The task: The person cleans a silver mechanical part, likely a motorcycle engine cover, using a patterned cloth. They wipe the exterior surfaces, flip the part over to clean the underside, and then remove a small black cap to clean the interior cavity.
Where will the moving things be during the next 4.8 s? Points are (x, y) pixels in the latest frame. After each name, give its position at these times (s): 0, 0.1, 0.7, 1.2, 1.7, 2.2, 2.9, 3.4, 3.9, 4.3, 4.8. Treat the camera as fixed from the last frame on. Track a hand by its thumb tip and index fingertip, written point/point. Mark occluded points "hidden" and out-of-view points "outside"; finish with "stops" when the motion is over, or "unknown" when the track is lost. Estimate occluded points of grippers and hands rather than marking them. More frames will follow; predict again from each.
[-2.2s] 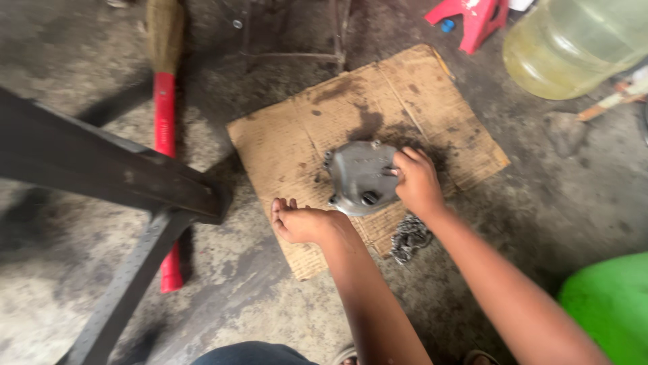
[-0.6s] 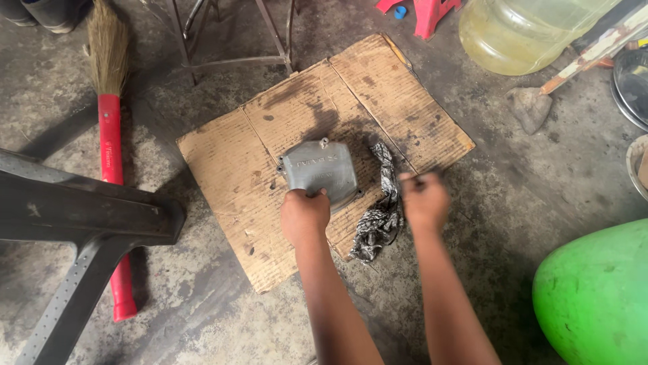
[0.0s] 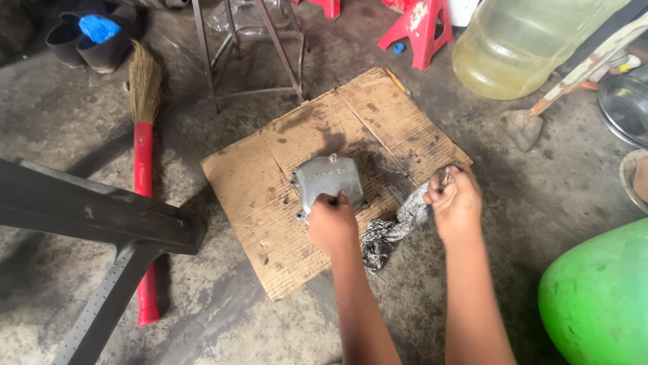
silver engine cover: (328, 187) (328, 187) (328, 187) (328, 187) (328, 187) (328, 187) (328, 187) (328, 187) (326, 172) (312, 162) (318, 167)
black-and-white patterned cloth: (395, 225) (402, 223) (415, 195) (380, 194) (439, 179) (442, 174) (424, 200) (474, 194) (365, 187) (361, 168) (362, 169)
left hand: (342, 192)/(336, 201) (353, 192)/(347, 196) (393, 185)/(382, 207) (467, 199)/(432, 198) (503, 227)/(454, 231) (438, 199)/(422, 205) (406, 183)/(392, 179) (334, 187)/(312, 176) (340, 199)/(294, 175) (331, 198)/(291, 172) (330, 200)/(285, 164)
right hand: (450, 171)/(446, 172) (448, 162)/(448, 164) (517, 145)/(529, 141) (429, 177)/(415, 173) (445, 165)/(432, 153) (443, 162)/(435, 148) (424, 184)/(414, 187) (512, 183)/(497, 161) (363, 192)/(365, 189) (350, 169)/(360, 165) (355, 178)/(365, 166)

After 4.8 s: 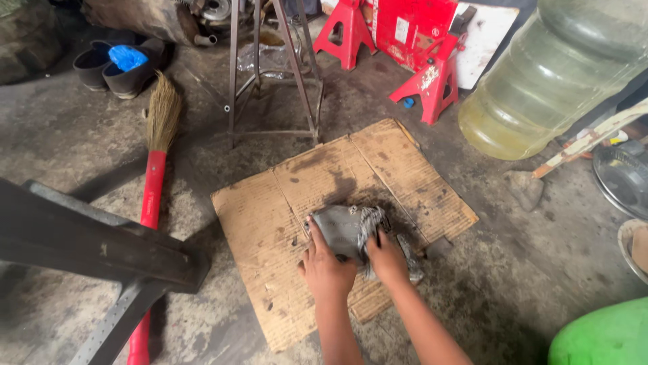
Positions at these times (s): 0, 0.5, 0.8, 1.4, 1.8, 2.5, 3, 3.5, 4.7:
silver engine cover: (342, 233) (341, 237) (336, 239) (344, 238) (345, 241) (346, 241) (362, 253) (357, 252) (345, 259)
black-and-white patterned cloth: (379, 231) (375, 239) (369, 237) (374, 239) (369, 249) (379, 256) (442, 270) (396, 253) (364, 220)
left hand: (346, 262)/(304, 221) (360, 266)/(305, 226) (349, 266)/(307, 225) (349, 267)/(308, 228) (352, 272)/(311, 229) (358, 273)/(306, 234) (347, 258)/(304, 243) (335, 258)/(308, 243) (313, 262)/(290, 251)
right hand: (369, 237)/(378, 225) (369, 252)/(380, 253) (367, 231)/(368, 252) (363, 258)/(380, 238) (366, 224)/(377, 240) (384, 251)/(383, 241) (474, 264)/(460, 241) (371, 265)/(382, 262) (329, 247)/(360, 252)

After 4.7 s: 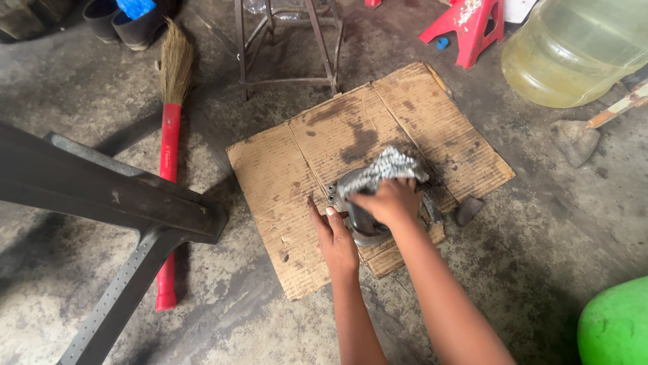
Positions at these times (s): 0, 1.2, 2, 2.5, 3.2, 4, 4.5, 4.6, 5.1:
silver engine cover: (362, 206) (392, 208) (400, 212) stops
black-and-white patterned cloth: (385, 170) (437, 209) (431, 208) (412, 201) (449, 210) (427, 200) (424, 191) (425, 186) (523, 198)
left hand: (330, 210)/(308, 199) (362, 207)/(345, 189) (408, 186)/(403, 208) (385, 180)/(390, 184) (422, 180)/(414, 194) (411, 181)/(432, 187) (505, 209)/(503, 218) (525, 220)/(511, 235) (442, 202)/(445, 206)
right hand: (348, 197)/(380, 203) (460, 202)/(452, 186) (475, 184)/(456, 180) (456, 208)/(452, 207) (483, 163)/(472, 169) (421, 199)/(407, 200) (442, 209)/(442, 209) (436, 199)/(445, 193) (419, 169)/(445, 136)

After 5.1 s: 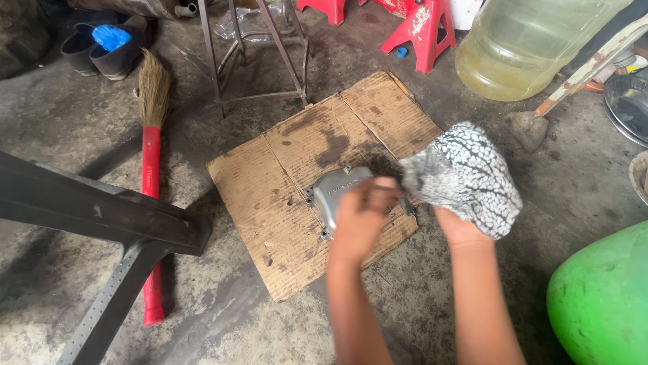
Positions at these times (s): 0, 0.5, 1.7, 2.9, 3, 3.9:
silver engine cover: (338, 198) (333, 200) (338, 182) (336, 181) (336, 185) (332, 179)
black-and-white patterned cloth: (466, 177) (369, 195) (361, 167) (362, 179) (365, 185) (352, 167)
left hand: (388, 186)/(395, 191) (349, 216)/(308, 207) (331, 170)/(305, 166) (325, 172)/(301, 167) (325, 173)/(301, 168) (319, 177)/(298, 167)
right hand: (373, 161)/(393, 128) (343, 201)/(377, 182) (358, 153)/(365, 171) (363, 188)/(371, 167) (365, 202)/(378, 175) (336, 177)/(367, 170)

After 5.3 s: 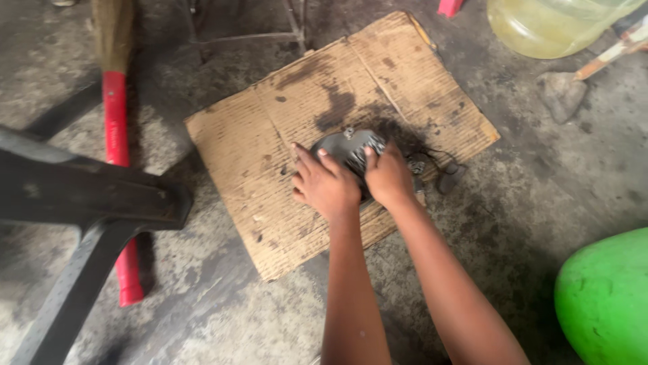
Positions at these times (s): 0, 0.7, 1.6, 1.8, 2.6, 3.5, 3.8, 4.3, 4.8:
silver engine cover: (344, 160) (351, 146) (349, 150) (349, 148) (348, 159) (343, 186) stops
black-and-white patterned cloth: (375, 154) (383, 164) (387, 164) (386, 159) (387, 172) (451, 157) (437, 162) (407, 173) (383, 155)
left hand: (324, 154)/(294, 147) (321, 150)/(292, 143) (319, 152)/(292, 145) (319, 151)/(293, 145) (316, 157)/(288, 150) (439, 186)/(416, 168) (417, 183)/(407, 191) (384, 169)/(377, 168) (422, 166)/(383, 138)
right hand: (371, 150)/(387, 150) (378, 158)/(393, 154) (386, 161)/(391, 165) (384, 155)/(387, 151) (388, 178)/(391, 173) (471, 150)/(468, 108) (466, 135)/(477, 113) (422, 153)/(434, 131) (400, 170)/(393, 148)

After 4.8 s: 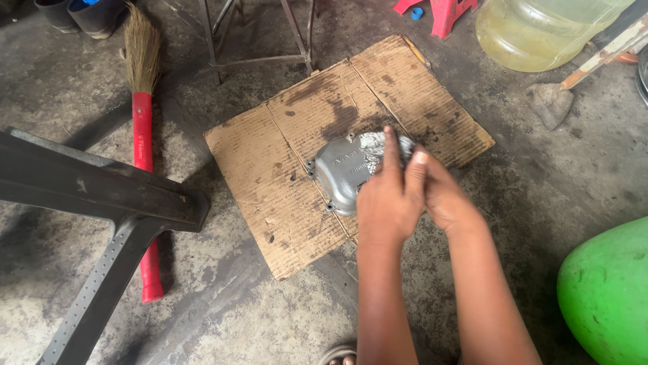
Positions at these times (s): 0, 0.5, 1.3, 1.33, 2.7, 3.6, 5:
silver engine cover: (344, 172) (344, 172) (355, 171) (355, 171) (343, 166) (364, 152) (359, 144)
black-and-white patterned cloth: (385, 149) (451, 163) (427, 179) (424, 181) (392, 189) (433, 167) (360, 170)
left hand: (418, 152)/(384, 134) (407, 185)/(405, 184) (337, 219)/(313, 204) (335, 218)/(313, 200) (352, 216)/(344, 205) (344, 126)/(336, 124) (337, 106)/(331, 126)
right hand: (400, 163)/(394, 145) (473, 169)/(464, 165) (444, 173)/(440, 170) (440, 174)/(437, 170) (392, 183)/(391, 171) (442, 168)/(461, 162) (351, 181)/(348, 170)

